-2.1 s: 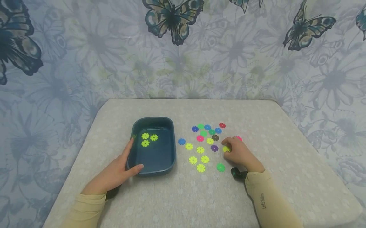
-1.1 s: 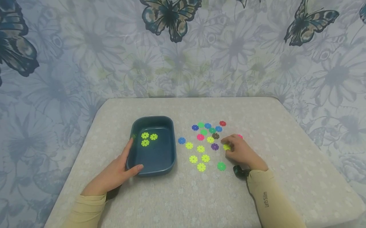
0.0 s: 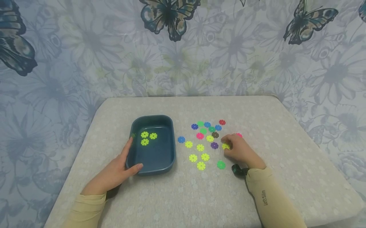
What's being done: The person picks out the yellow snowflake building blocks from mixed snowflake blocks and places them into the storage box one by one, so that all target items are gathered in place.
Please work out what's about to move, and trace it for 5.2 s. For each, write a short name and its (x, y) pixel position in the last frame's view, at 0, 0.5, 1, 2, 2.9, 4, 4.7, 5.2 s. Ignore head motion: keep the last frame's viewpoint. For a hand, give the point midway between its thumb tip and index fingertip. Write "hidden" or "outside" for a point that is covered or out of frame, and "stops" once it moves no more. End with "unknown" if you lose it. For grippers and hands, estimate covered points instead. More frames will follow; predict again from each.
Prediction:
yellow snowflake block: (226, 146) (226, 146) (227, 146) (237, 129) (153, 116) (149, 142) (150, 143) (153, 144)
right hand: (219, 146) (219, 146) (220, 146) (230, 131) (147, 117) (142, 144) (144, 144) (149, 127)

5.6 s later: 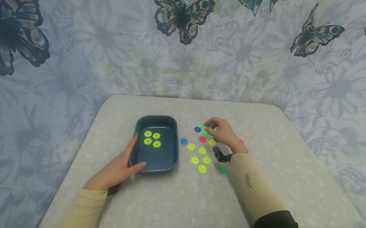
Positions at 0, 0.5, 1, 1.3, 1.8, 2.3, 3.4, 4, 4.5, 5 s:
yellow snowflake block: (212, 142) (212, 142) (212, 142) (213, 142) (212, 143) (212, 143) (213, 143) (214, 140) (218, 135) (228, 113)
right hand: (200, 128) (206, 141) (206, 142) (206, 142) (207, 142) (207, 143) (207, 143) (208, 141) (212, 136) (221, 114)

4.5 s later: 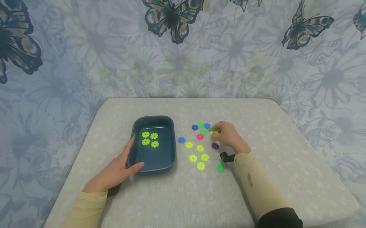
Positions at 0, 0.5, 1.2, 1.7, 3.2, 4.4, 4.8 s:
yellow snowflake block: (214, 132) (222, 109) (165, 120) (140, 140) (145, 152) stops
right hand: (208, 133) (215, 111) (161, 121) (135, 140) (139, 152) (179, 144) (180, 148)

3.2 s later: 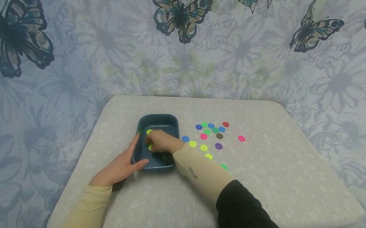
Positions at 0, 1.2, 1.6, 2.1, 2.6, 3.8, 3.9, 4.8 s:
yellow snowflake block: (193, 144) hidden (193, 143) (193, 143) (193, 143) (193, 143) (193, 142) (204, 120)
right hand: (145, 147) (183, 142) (184, 145) (187, 144) (186, 144) (187, 143) (187, 143) (200, 121)

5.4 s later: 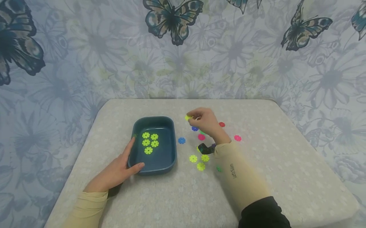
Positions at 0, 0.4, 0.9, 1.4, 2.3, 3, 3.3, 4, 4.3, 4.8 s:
yellow snowflake block: (188, 118) (156, 122) (150, 130) (143, 144) (147, 151) stops
right hand: (184, 118) (153, 122) (146, 131) (139, 144) (142, 150) (140, 133) (167, 123) (194, 147) stops

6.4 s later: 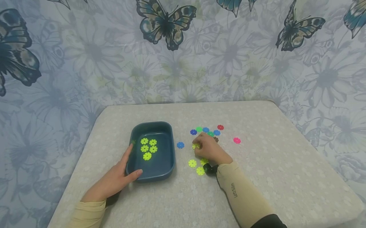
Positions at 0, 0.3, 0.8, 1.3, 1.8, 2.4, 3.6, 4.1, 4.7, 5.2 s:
yellow snowflake block: (196, 146) (194, 143) (197, 128) (163, 118) (146, 134) (149, 140) (150, 145) (153, 149) stops
right hand: (190, 147) (189, 144) (192, 129) (159, 119) (141, 133) (144, 142) (143, 146) (157, 126) (194, 155) (198, 163)

